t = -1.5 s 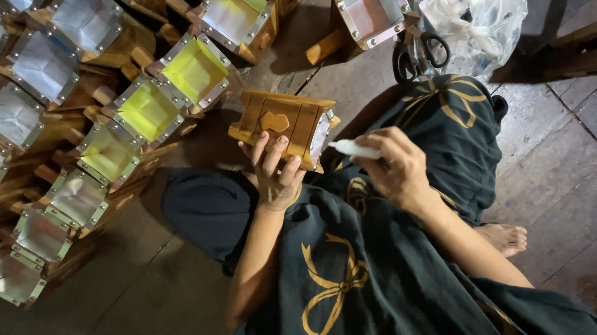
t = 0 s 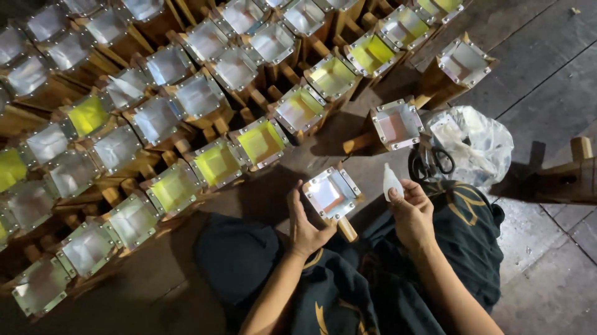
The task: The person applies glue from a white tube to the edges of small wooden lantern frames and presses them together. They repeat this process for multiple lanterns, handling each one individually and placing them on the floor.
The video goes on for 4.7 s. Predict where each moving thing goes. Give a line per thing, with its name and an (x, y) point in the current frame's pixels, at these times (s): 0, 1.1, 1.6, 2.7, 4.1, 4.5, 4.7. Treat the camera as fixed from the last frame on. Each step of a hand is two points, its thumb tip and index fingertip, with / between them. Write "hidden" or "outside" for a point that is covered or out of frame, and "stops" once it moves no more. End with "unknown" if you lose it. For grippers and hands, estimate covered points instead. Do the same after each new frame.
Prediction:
wooden lantern with metal rim: (329, 197) (325, 182) (332, 163) stops
white glue tube: (392, 183) (373, 185) stops
wooden lantern with metal rim: (564, 181) (564, 181) (564, 181) hidden (295, 222) (297, 229) (296, 230)
left hand: (331, 223)/(299, 183) (331, 205)/(293, 172) (339, 187)/(302, 151) (292, 228)/(279, 205) (278, 230)/(261, 213) (279, 239)/(258, 231) (280, 240)/(257, 233)
right hand: (390, 186)/(397, 182) (386, 195)/(403, 178) outside unknown

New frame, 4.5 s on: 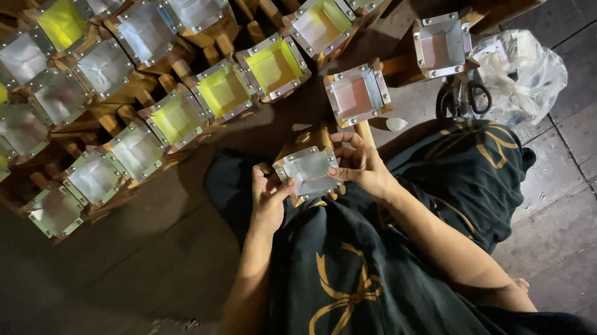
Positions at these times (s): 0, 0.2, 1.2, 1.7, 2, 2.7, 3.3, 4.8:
white glue tube: (396, 125) (396, 125) (396, 125) (396, 125) (396, 125) (396, 125) (396, 125) (324, 193)
wooden lantern with metal rim: (309, 167) (309, 169) (305, 164) (324, 158) (321, 160) (305, 162) (296, 158) (298, 141)
left hand: (294, 179)/(271, 169) (295, 180)/(270, 172) (290, 173)/(266, 167) (323, 169)/(290, 154) (317, 176)/(284, 158) (297, 179)/(271, 169) (278, 181)/(261, 174) (306, 179)/(278, 178)
right hand: (327, 172)/(330, 137) (327, 173)/(331, 141) (324, 168)/(330, 139) (336, 148)/(352, 133) (309, 155)/(337, 123) (307, 164)/(329, 135) (392, 132)/(423, 116) (326, 198)/(324, 185)

